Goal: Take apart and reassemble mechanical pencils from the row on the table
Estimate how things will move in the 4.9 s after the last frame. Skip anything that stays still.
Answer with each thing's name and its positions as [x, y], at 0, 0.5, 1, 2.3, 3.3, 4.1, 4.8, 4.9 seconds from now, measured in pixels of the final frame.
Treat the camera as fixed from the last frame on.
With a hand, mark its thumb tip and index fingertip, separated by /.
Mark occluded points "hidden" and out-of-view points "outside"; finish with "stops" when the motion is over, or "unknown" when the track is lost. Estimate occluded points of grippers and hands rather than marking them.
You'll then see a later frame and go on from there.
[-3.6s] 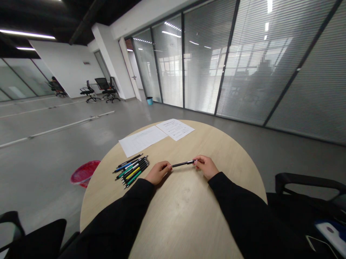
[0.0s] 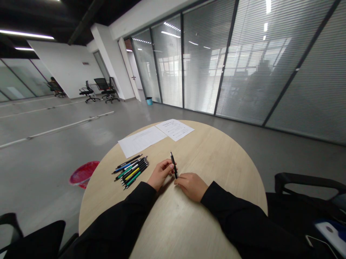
right hand: [179, 184]/[175, 185] [179, 186]/[176, 186] [178, 186]/[176, 187] [178, 185]/[176, 186] [178, 187]/[175, 186] [185, 176]/[181, 169] [188, 169]/[186, 167] [188, 168]/[187, 167]

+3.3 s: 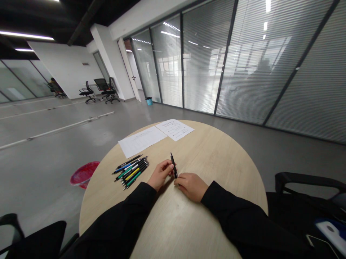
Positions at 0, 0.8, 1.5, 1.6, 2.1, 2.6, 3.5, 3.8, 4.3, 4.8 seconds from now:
black mechanical pencil: [174, 166] [175, 166] [177, 165] [178, 165] [182, 164] [182, 163] [187, 159] [199, 151] [203, 151] [203, 150]
left hand: [176, 165]/[175, 168] [173, 164]/[171, 166] [171, 164]/[170, 164] [171, 164]/[170, 165] [172, 165]/[170, 165] [172, 165]/[170, 166] [171, 164]/[169, 164] [171, 164]/[170, 165] stops
right hand: [178, 187]/[176, 186] [185, 176]/[181, 169] [188, 169]/[186, 167] [189, 168]/[187, 167] [192, 166]/[190, 164] [193, 165]/[191, 163] [197, 162]/[196, 161] [206, 154]/[206, 155] [209, 154]/[210, 154] [209, 154]/[210, 154]

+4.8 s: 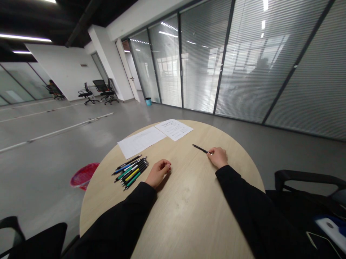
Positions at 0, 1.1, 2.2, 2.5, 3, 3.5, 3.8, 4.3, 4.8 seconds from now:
green mechanical pencil with black grip: [129, 171] [129, 171] [129, 171] [129, 171] [145, 168] [164, 166] [167, 166] [172, 167] [173, 169]
left hand: [172, 165]/[170, 167] [173, 168]/[173, 169] [139, 162]/[139, 162] [138, 162]/[140, 163] [146, 160]/[150, 158] [173, 173]/[178, 170] [174, 174]/[179, 173] [171, 170]/[174, 171] [173, 171]/[174, 172]
right hand: [209, 153]/[209, 153] [209, 151]/[208, 150] [185, 162]/[184, 164] [185, 163]/[184, 165] [184, 164]/[183, 166] [181, 168]/[176, 163] [178, 171]/[171, 164] [178, 168]/[176, 167] [179, 171]/[177, 171]

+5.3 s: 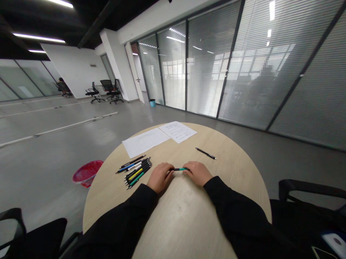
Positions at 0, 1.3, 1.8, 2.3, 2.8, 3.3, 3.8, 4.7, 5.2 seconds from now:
left hand: [174, 171]/[174, 172] [167, 166]/[168, 166] stops
right hand: [185, 171]/[183, 170] [190, 163]/[189, 164] [191, 163]/[189, 164] [192, 162]/[191, 163] stops

